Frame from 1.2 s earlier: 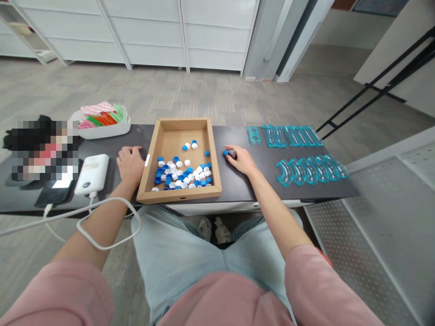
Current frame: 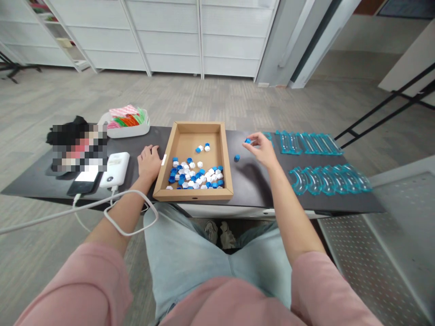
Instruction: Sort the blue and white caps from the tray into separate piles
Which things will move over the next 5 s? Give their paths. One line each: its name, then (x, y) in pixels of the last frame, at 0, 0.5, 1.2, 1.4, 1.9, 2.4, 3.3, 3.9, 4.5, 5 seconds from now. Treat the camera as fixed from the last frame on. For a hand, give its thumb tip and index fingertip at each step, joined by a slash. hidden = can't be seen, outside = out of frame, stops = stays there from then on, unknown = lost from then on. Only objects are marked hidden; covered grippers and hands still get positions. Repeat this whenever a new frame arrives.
blue cap: (247, 141) (241, 157) (240, 153) (239, 155) (236, 148) stops
white cap: (207, 149) (207, 149) (207, 149) (207, 149) (207, 149) (207, 147) (244, 167) hidden hidden (245, 175)
blue cap: (198, 150) (198, 150) (198, 150) (198, 150) (198, 150) (198, 150) (198, 150) (198, 150) (205, 139) (242, 151)
right hand: (242, 144)/(245, 140) (238, 161)/(237, 154) (236, 156)/(233, 149) (237, 157)/(233, 154) (235, 156)/(232, 146) (208, 145)/(206, 146) (242, 168)/(240, 167) (207, 157)/(201, 156) (205, 141)/(204, 138) (239, 155)/(241, 150)

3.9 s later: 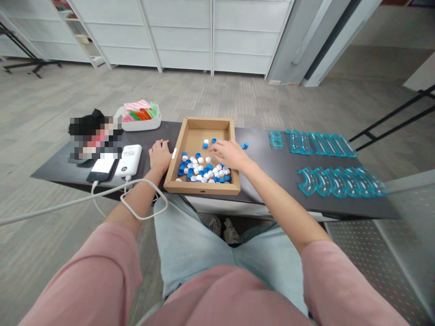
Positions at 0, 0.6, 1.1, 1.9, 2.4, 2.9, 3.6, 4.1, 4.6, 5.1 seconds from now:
blue cap: (205, 146) (214, 135) (250, 148) (247, 149) stops
blue cap: (214, 140) (214, 140) (214, 140) (214, 140) hidden hidden (254, 151) (251, 148) (252, 149) (249, 146)
right hand: (216, 153)/(210, 152) (214, 137)/(213, 135) (247, 153)/(250, 148) (233, 142)/(230, 140) (215, 140)/(209, 140) (255, 141)/(252, 135) (253, 149)/(250, 142) (251, 148)/(250, 142) (255, 147)/(254, 143) (252, 153)/(250, 146)

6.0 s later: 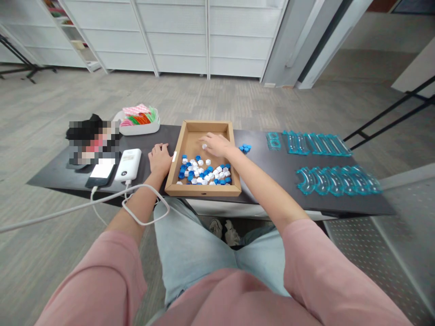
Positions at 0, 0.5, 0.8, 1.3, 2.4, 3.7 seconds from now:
white cap: (205, 146) (238, 138) (259, 170) stops
white cap: (208, 162) (208, 162) (208, 162) (208, 162) (205, 164) (261, 172)
right hand: (207, 147)/(199, 143) (234, 141)/(231, 137) (257, 170)/(262, 171) (255, 179)/(257, 170) (206, 167)/(200, 168) (261, 176)/(263, 175)

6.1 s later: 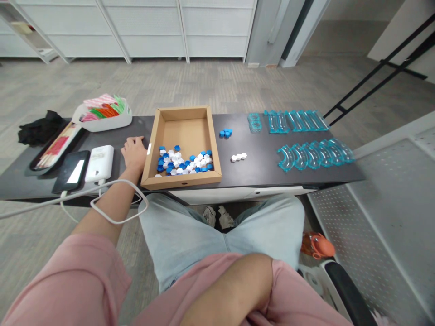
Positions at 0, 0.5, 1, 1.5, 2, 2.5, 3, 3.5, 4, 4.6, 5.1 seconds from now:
white cap: hidden hidden hidden hidden hidden (204, 143) (250, 155) stops
white cap: hidden hidden hidden hidden hidden (193, 155) (193, 155) (193, 155) (193, 155) (188, 155) (242, 157)

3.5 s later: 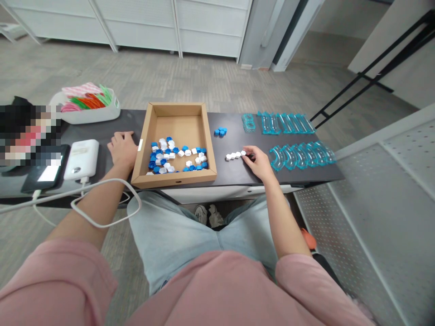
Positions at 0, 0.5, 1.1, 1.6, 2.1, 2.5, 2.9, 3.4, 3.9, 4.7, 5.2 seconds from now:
white cap: (188, 152) (188, 152) (181, 153) (236, 156) (230, 161) stops
white cap: (189, 164) (189, 164) (189, 164) (189, 164) (189, 164) (189, 164) (185, 160) (243, 144) (237, 162) (235, 161) (233, 161)
right hand: (241, 156)/(241, 150) (228, 150)/(226, 146) (179, 156)/(176, 156) (230, 156)/(233, 154) (231, 165)/(232, 163) (196, 162)/(193, 161) (188, 162)/(181, 164) (237, 146)/(240, 142) (235, 165)/(239, 164) (215, 158)/(214, 158) (187, 155)/(185, 158)

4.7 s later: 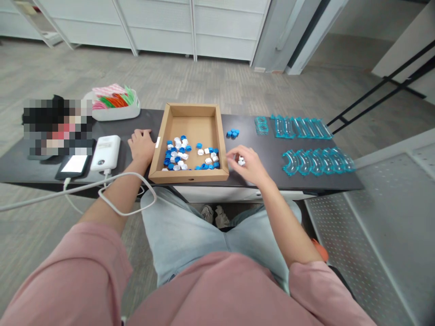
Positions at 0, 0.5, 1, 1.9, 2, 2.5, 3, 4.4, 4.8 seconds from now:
white cap: (200, 152) (209, 149) (218, 146) (252, 164) (251, 162) (249, 160) (249, 160) (249, 160) hidden
white cap: (207, 150) (207, 150) (207, 150) (207, 150) (207, 150) (207, 150) hidden (253, 160) hidden
white cap: (208, 161) (208, 161) (208, 161) (208, 161) (208, 161) (208, 161) (208, 161) (208, 161) (218, 164)
right hand: (227, 159)/(226, 158) (199, 155)/(197, 158) (214, 149)/(212, 145) (252, 168)/(257, 166) (251, 169)/(255, 168) (246, 160)/(246, 160) (207, 152)/(204, 153) (252, 160)/(255, 163) (206, 160)/(202, 162)

